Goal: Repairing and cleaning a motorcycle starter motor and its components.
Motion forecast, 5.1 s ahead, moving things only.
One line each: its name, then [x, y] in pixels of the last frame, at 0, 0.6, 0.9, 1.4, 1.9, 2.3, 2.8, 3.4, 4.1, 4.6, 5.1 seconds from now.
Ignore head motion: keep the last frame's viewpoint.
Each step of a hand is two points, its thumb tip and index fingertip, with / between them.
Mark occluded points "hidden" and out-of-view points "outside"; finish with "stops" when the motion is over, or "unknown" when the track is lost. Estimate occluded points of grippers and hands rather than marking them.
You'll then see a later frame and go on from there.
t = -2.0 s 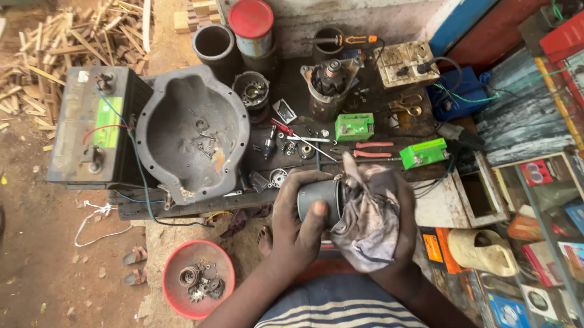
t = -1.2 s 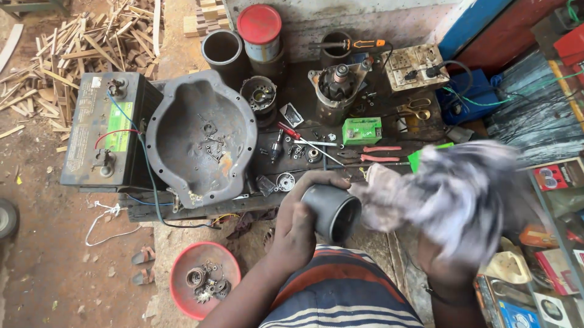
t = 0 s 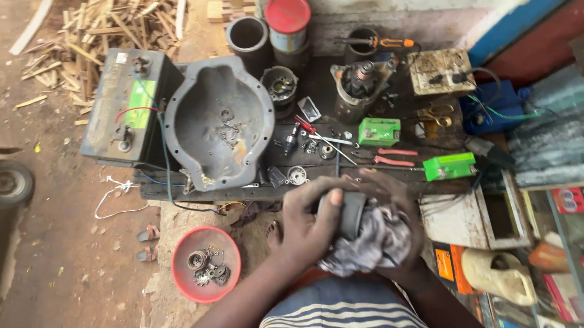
dark cylindrical motor housing: [347, 214] [326, 289] [310, 263] [360, 285] [357, 304] [374, 252] [276, 254] [277, 170] [274, 175] [278, 153] [286, 113]
dirty grey cloth rag: [372, 239] [475, 244] [446, 220] [432, 264] [454, 266] [467, 266] [377, 222] [335, 207] [333, 180] [359, 171] [392, 128]
starter motor armature: [291, 139] [291, 139] [291, 139] [291, 139] [291, 139] [291, 139] [291, 139] [291, 139] [291, 139] [288, 135] [352, 91]
left hand: [339, 191]/[350, 184] [279, 289]/[352, 246] [276, 279]/[324, 207] [397, 327]/[347, 228] [402, 315]/[370, 243] [396, 285]/[387, 215] [259, 235]/[269, 241] [285, 173]/[271, 167] [285, 173]/[274, 162] [297, 145]/[282, 138] [350, 109]/[342, 100]
right hand: [343, 238]/[380, 178] [468, 219]/[475, 172] [486, 212]/[476, 177] [400, 248]/[410, 201] unknown

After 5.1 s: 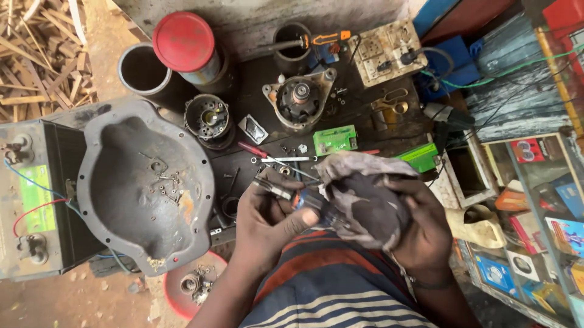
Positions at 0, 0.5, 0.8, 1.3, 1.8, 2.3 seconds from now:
dirty grey cloth rag: [367, 199] [408, 218] [421, 234] [390, 264] [409, 233] [424, 233]
starter motor armature: [308, 202] [332, 233] [348, 253] [348, 263] [330, 279] [335, 272]
left hand: [311, 213]/[298, 186] [346, 250]/[308, 212] [372, 283]/[325, 235] [364, 298]/[319, 259] [343, 323]/[299, 250] [345, 315]/[305, 241]
right hand: [411, 201]/[391, 184] [383, 261]/[408, 237] [392, 263]/[399, 246] [383, 193]/[354, 193] [431, 260]/[434, 233] [401, 285]/[414, 263]

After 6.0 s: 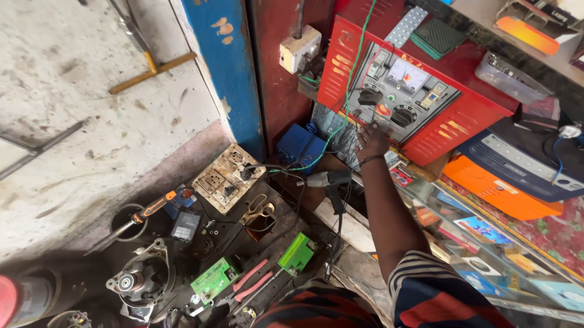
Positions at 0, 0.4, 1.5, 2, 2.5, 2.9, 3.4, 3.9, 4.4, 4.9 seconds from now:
dirty grey cloth rag: hidden hidden outside [197, 326] outside outside outside outside outside outside
red-handled screwdriver: [170, 326] [170, 326] [170, 326] [170, 326] [170, 326] [170, 326] [170, 326] outside [200, 313] [359, 210]
right hand: [371, 126]/[368, 126] [373, 197]/[374, 189] [311, 262]/[293, 238] [332, 243]/[329, 238] [331, 242]/[330, 238] [330, 246]/[326, 242] [278, 281]/[275, 279] outside [259, 319]/[254, 319] [337, 246]/[336, 242]

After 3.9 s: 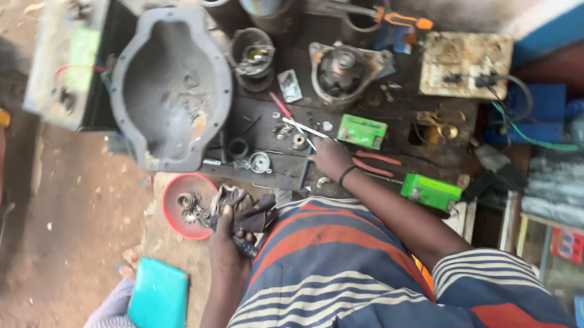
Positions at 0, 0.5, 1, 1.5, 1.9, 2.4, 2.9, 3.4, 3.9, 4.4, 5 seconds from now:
dirty grey cloth rag: [242, 208] [262, 196] [327, 172] [311, 170] [310, 170] [317, 174] stops
starter motor armature: [242, 244] [258, 230] hidden hidden hidden hidden hidden hidden hidden [318, 186] [313, 185]
red-handled screwdriver: [288, 116] [347, 134] outside outside outside [568, 242] [554, 243] [562, 250] [580, 254] [571, 245] [578, 251]
left hand: [228, 213]/[236, 216] [243, 193]/[251, 191] [314, 160]/[316, 161] [301, 161]/[292, 159] [300, 160]/[286, 161] [306, 163]/[300, 165] [304, 163]/[299, 167] [304, 163]/[298, 166] [305, 164]/[298, 166] [303, 144]/[301, 137] [310, 151]/[314, 140]
right hand: [311, 158]/[320, 153] [366, 186]/[363, 182] [487, 222]/[493, 221] [493, 218]/[498, 218] [491, 217]/[497, 217] [492, 218]/[487, 213] [486, 217]/[488, 216] [492, 220]/[503, 223] [502, 223]/[506, 217] [506, 223]/[508, 218] [509, 223]/[509, 223]

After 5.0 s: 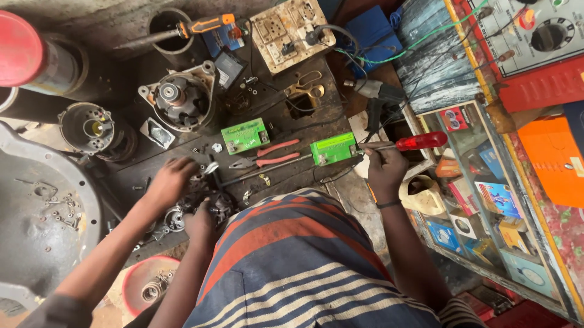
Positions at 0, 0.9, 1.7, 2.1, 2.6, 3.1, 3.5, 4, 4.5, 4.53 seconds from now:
dirty grey cloth rag: [208, 202] [194, 216] stops
starter motor armature: [205, 215] [193, 218] stops
red-handled screwdriver: [401, 144] [388, 133] [390, 152] [384, 152] [378, 165] [389, 157] [392, 159] [392, 164] [387, 159] [390, 159]
small green battery: [334, 149] [314, 149] [336, 152] [326, 153] [323, 155] [326, 154] [326, 158] stops
left hand: [200, 183]/[198, 173] [385, 147]/[386, 129] [338, 172]/[340, 142] [314, 172]/[314, 135] [307, 175]/[304, 145] [308, 178]/[303, 145] [312, 180]/[293, 147] [310, 182]/[305, 150] [306, 181]/[308, 173] [306, 180]/[309, 173]
right hand: [369, 148]/[368, 147] [408, 147]/[419, 105] [396, 151]/[403, 129] [390, 153]/[404, 131] [390, 163]/[389, 156] [415, 136]/[407, 144] [427, 147]/[417, 174] [443, 156]/[416, 163] [398, 153]/[397, 143] [402, 152]/[401, 141]

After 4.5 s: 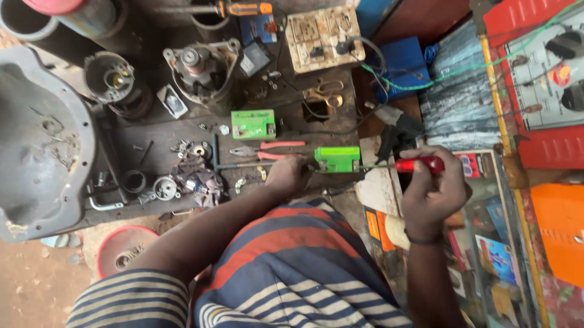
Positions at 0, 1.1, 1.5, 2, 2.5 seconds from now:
red-handled screwdriver: [401, 165] [351, 175] [353, 179] [350, 177] [334, 177]
left hand: [311, 174]/[315, 167] [322, 176]/[315, 166] stops
right hand: [416, 160]/[417, 150] [354, 176]/[362, 163] [356, 180]/[364, 166] [352, 178]/[339, 159] [344, 173]/[330, 161]

